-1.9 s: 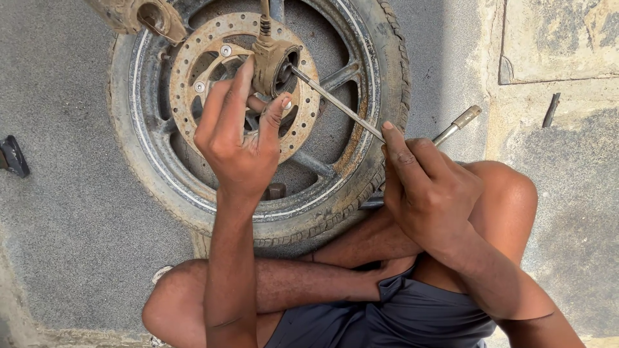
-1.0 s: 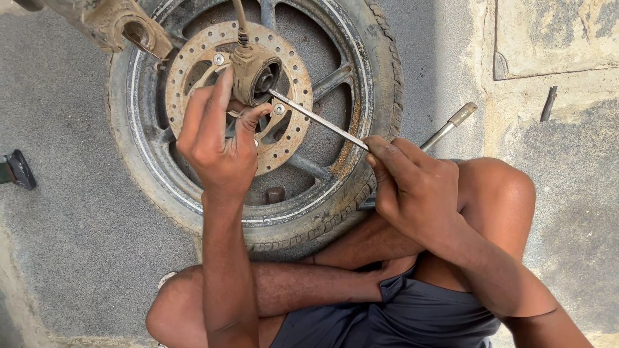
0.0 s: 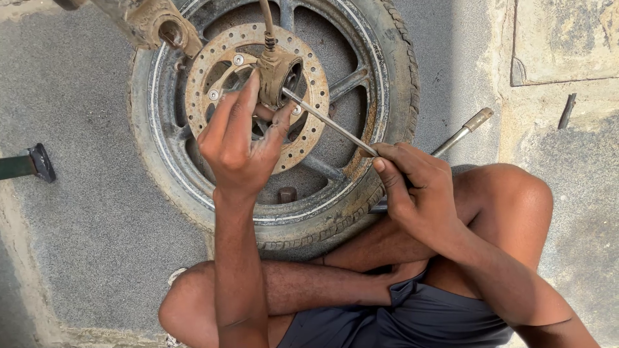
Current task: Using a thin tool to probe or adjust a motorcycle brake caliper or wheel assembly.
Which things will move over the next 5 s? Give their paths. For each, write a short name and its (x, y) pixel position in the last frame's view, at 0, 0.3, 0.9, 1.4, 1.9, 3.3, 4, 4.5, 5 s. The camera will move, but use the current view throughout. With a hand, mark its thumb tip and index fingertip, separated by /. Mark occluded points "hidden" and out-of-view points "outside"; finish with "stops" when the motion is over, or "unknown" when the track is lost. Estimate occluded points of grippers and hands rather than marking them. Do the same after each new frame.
long thin screwdriver: (356, 141) (366, 121) (349, 145) (362, 119) (360, 125) (360, 128) (360, 126) (361, 121) (358, 117)
dusty speedometer drive housing with cable: (279, 77) (280, 77) (270, 86) (275, 80) (270, 82) (262, 74) stops
left hand: (287, 106)/(257, 73) (289, 106)/(258, 72) (275, 119)/(247, 79) (283, 111)/(254, 78) (280, 109)/(249, 74) (273, 102)/(237, 66) (275, 105)/(244, 71) (277, 105)/(246, 73) (272, 102)/(244, 73)
right hand: (378, 160)/(372, 147) (390, 141)/(385, 122) (375, 164)/(368, 147) (382, 141)/(378, 115) (383, 147)/(376, 126) (383, 149)/(378, 133) (399, 153)/(386, 132) (398, 151)/(383, 124) (391, 149)/(383, 120)

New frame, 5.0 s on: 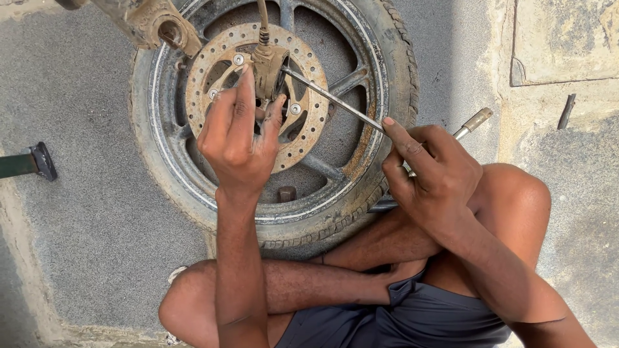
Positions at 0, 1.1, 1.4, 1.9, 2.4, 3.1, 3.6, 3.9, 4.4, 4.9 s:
long thin screwdriver: (363, 116) (363, 114) (359, 117) (353, 127) (351, 130) (353, 125) (353, 122) (351, 124) (356, 122) (356, 120)
dusty speedometer drive housing with cable: (270, 71) (268, 70) (265, 75) (256, 76) (258, 76) (265, 74) (262, 72) (262, 70) (265, 71) (268, 70)
left hand: (277, 100)/(250, 71) (276, 99)/(248, 67) (274, 100)/(238, 64) (263, 95)/(236, 58) (262, 96)/(234, 61) (269, 95)/(242, 66) (270, 97)/(241, 69) (268, 96)/(241, 69) (275, 99)/(247, 70) (279, 95)/(249, 68)
right hand: (396, 148)/(388, 119) (397, 143)/(387, 118) (396, 146)/(386, 120) (390, 153)/(379, 129) (395, 165)/(372, 131) (401, 165)/(374, 127) (406, 166)/(378, 127) (407, 167)/(375, 126) (405, 161)/(379, 125) (398, 148)/(384, 123)

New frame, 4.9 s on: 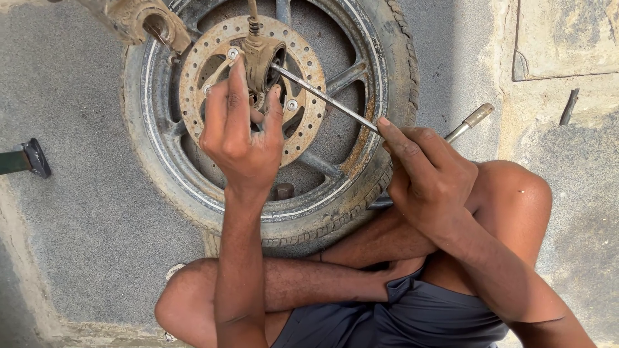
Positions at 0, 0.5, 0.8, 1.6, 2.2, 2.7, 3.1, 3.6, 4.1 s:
long thin screwdriver: (354, 115) (348, 110) (344, 122) (413, 60) (463, 15) (351, 44) (296, 71) (292, 82) (300, 76)
motorcycle wheel with brake disc: (265, 97) (265, 97) (265, 97) (270, 96) (228, 122) (139, 208) (108, 219) (108, 220) (96, 214)
left hand: (275, 89)/(243, 61) (226, 68)/(198, 39) (180, 74)/(138, 56) (134, 114)/(152, 116) (88, 204)/(78, 185) outside outside outside outside
right hand: (397, 143)/(383, 118) (378, 133)/(373, 116) (368, 142)/(363, 125) (402, 93)/(463, 83) (423, 39)/(456, 42) (340, 71)/(347, 81) (296, 93)/(313, 96) (293, 99)/(311, 101) (296, 99)/(315, 97)

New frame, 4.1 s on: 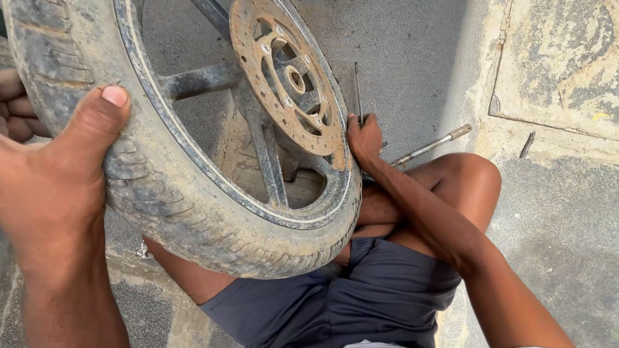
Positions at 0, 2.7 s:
motorcycle wheel with brake disc: (237, 97) (242, 85)
left hand: (120, 117)/(67, 97) (85, 58)/(99, 56)
right hand: (352, 115)/(363, 122) (337, 121)/(368, 121)

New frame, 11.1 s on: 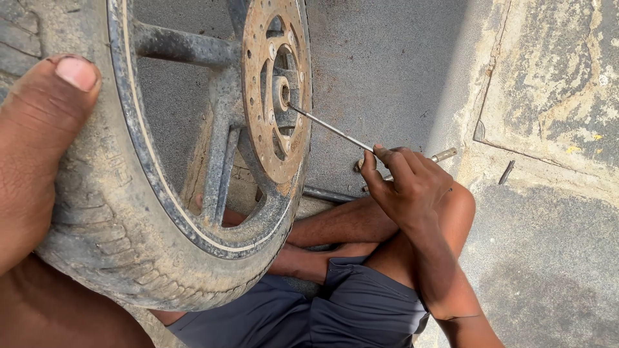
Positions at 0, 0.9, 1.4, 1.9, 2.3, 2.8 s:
long thin screwdriver: (354, 141) (353, 137) (352, 140) (341, 128) (340, 131) (332, 130)
left hand: (82, 79)/(120, 72) (82, 77)/(123, 82) (86, 87)/(123, 85) (83, 81)/(119, 74) (95, 83)/(146, 81) (76, 97)/(113, 74)
right hand: (368, 151)/(377, 151) (368, 150)/(381, 152) (370, 151)/(377, 152) (362, 143)/(360, 136) (361, 147)/(358, 138) (350, 150)/(348, 137)

